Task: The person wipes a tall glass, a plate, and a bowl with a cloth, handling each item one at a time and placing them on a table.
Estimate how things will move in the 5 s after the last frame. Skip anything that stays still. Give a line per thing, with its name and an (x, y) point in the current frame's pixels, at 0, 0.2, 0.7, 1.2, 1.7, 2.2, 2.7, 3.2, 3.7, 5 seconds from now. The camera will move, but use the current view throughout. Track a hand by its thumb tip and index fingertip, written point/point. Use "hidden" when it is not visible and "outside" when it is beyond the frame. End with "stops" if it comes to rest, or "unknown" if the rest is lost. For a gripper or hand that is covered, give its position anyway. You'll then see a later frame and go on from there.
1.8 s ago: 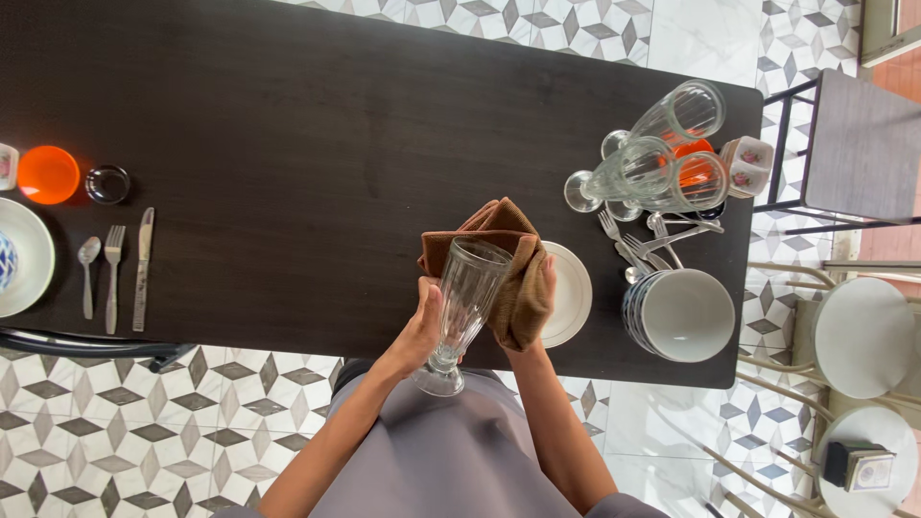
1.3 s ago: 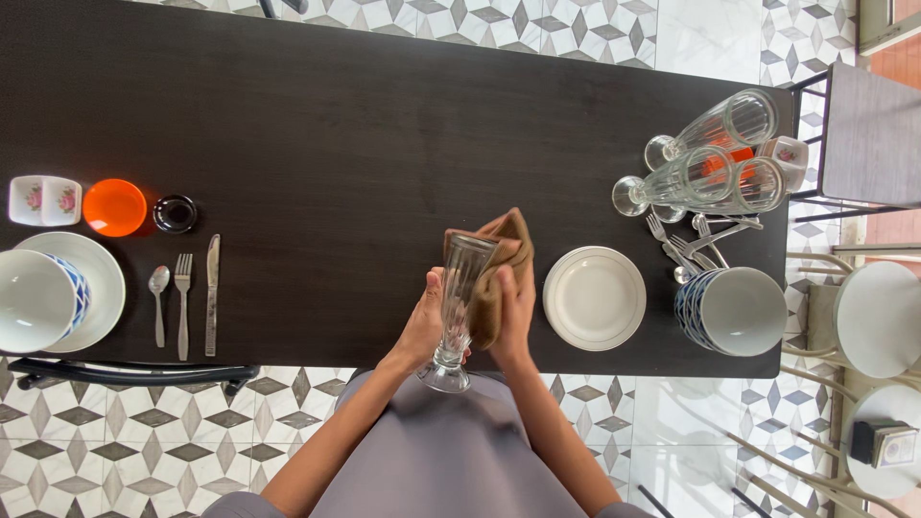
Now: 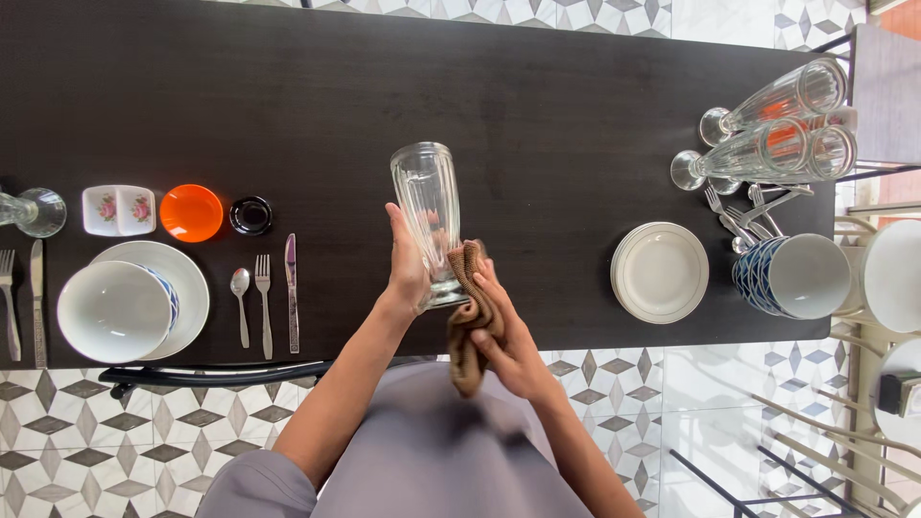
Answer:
left hand: (388, 209)/(440, 212) (406, 214)/(474, 212) (436, 244)/(497, 247) (469, 265)/(480, 250) (492, 306)/(463, 262) (437, 325)/(418, 275) (355, 337)/(350, 281) (332, 339)/(322, 286) (302, 339)/(297, 295) (321, 319)/(319, 270)
right hand: (472, 332)/(477, 276) (463, 317)/(477, 271) (496, 307)/(516, 285) (544, 350)/(536, 317) (531, 323)/(527, 290) (432, 334)/(447, 277) (344, 339)/(368, 290) (317, 341)/(347, 291) (294, 329)/(325, 286) (312, 291)/(346, 258)

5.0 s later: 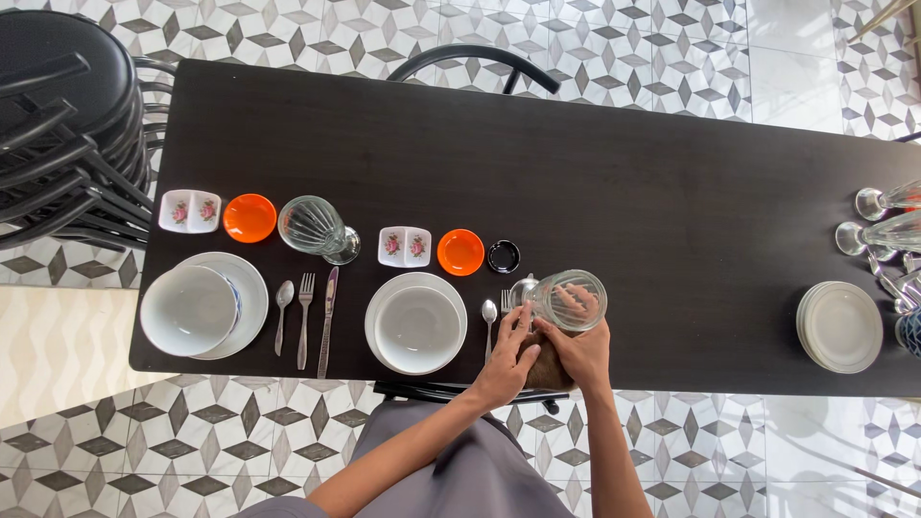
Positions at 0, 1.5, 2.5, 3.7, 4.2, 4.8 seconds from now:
left hand: (535, 348)/(528, 303) (532, 318)/(526, 286) (505, 371)/(517, 331) (504, 381)/(514, 340) (479, 373)/(483, 329) (481, 368)/(484, 330)
right hand: (538, 321)/(563, 291) (542, 297)/(574, 256) (528, 324)/(550, 288) (522, 261)/(542, 244) (509, 344)/(507, 308) (502, 347)/(508, 305)

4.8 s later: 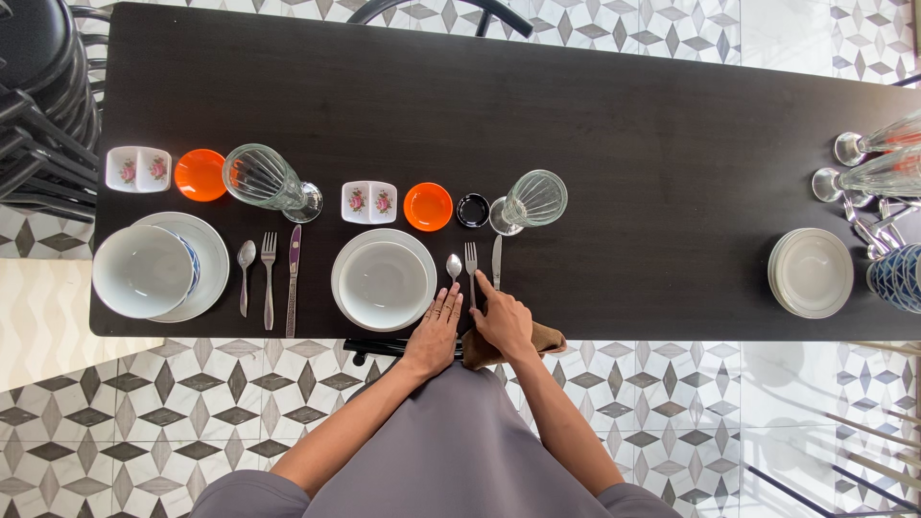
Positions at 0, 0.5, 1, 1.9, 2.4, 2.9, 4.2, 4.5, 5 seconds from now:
left hand: (454, 333)/(456, 296) (459, 335)/(457, 294) (460, 333)/(471, 307) (416, 306)/(427, 295) (447, 317)/(449, 300) (541, 330)/(535, 317) (671, 318)/(666, 336) (725, 295)/(705, 284) (733, 300)/(716, 284)
right hand: (473, 312)/(479, 269) (491, 308)/(503, 266) (492, 291)/(515, 267) (462, 321)/(456, 304) (496, 308)/(502, 322) (589, 302)/(598, 313) (730, 351)/(703, 340) (798, 339)/(769, 327) (808, 337)/(780, 331)

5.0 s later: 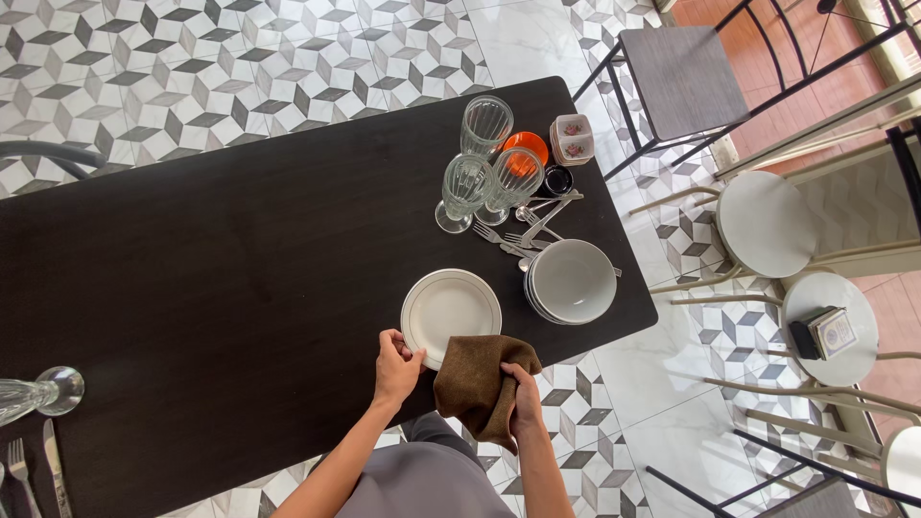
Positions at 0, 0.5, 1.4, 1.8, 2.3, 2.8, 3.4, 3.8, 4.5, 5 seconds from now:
left hand: (424, 349)/(404, 339) (431, 360)/(427, 341) (208, 425)/(253, 403) (175, 430)/(219, 409) (150, 430)/(205, 402) (142, 439)/(225, 405) (147, 436)/(227, 399) (160, 437)/(233, 399) (118, 435)/(193, 390) (116, 432)/(215, 389)
right hand: (506, 363)/(493, 360) (508, 362)/(494, 357) (338, 412)/(347, 397) (335, 395)/(353, 379) outside/(169, 469) (172, 514)/(153, 463) (157, 462)/(132, 418) (172, 419)/(179, 378) (253, 388)/(275, 370) (236, 411)/(258, 388)

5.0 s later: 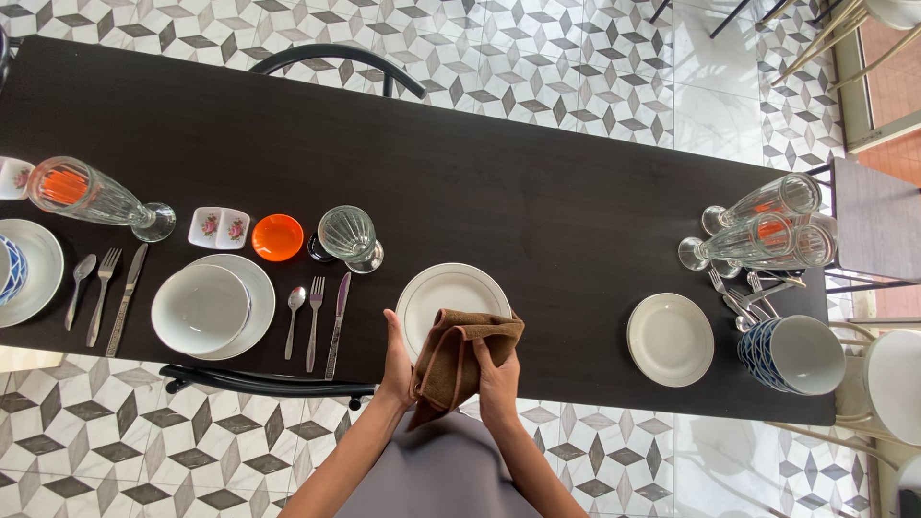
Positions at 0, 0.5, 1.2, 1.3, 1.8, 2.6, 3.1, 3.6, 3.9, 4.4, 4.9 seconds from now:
left hand: (383, 312)/(446, 311) (414, 312)/(452, 321) (408, 310)/(443, 319) (401, 312)/(435, 317) (404, 314)/(436, 319) (416, 305)/(440, 322) (396, 312)/(430, 317) (409, 297)/(435, 310) (438, 320)/(444, 317) (420, 304)/(424, 301) (443, 308)/(442, 300)
right hand: (480, 337)/(485, 326) (489, 323)/(485, 318) (485, 329)/(484, 324) (483, 338)/(485, 329) (483, 338)/(486, 327) (488, 332)/(488, 323) (469, 349)/(472, 337) (491, 341)/(488, 326) (498, 337)/(491, 314) (469, 354)/(473, 333) (489, 353)/(493, 331)

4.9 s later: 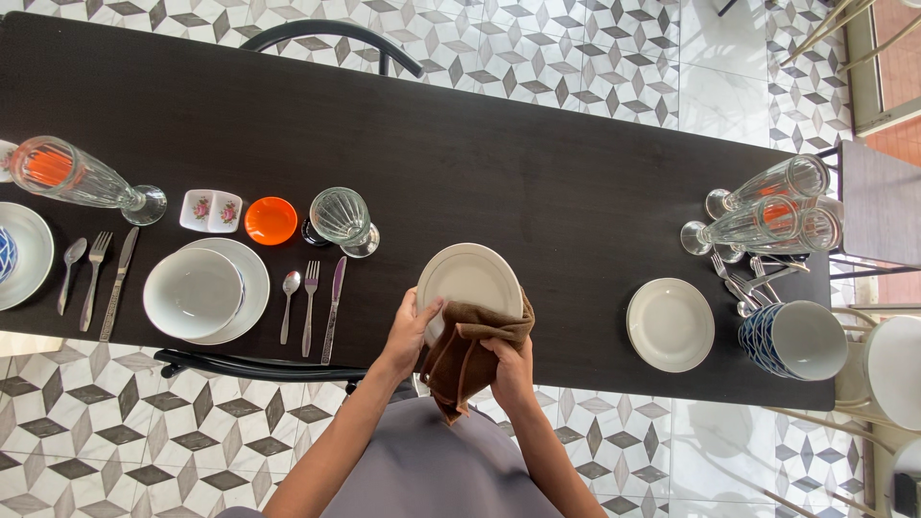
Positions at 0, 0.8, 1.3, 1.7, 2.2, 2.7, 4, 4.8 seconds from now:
left hand: (440, 295)/(439, 286) (419, 288)/(451, 291) (408, 284)/(442, 282) (419, 292)/(454, 291) (417, 299)/(456, 302) (422, 306)/(459, 302) (394, 312)/(452, 314) (410, 325)/(448, 324)
right hand: (487, 339)/(491, 318) (468, 374)/(446, 312) (512, 337)/(505, 294) (458, 343)/(482, 294) (437, 364)/(452, 312) (454, 333)/(466, 289) (431, 323)/(452, 276) (447, 306)/(466, 278)

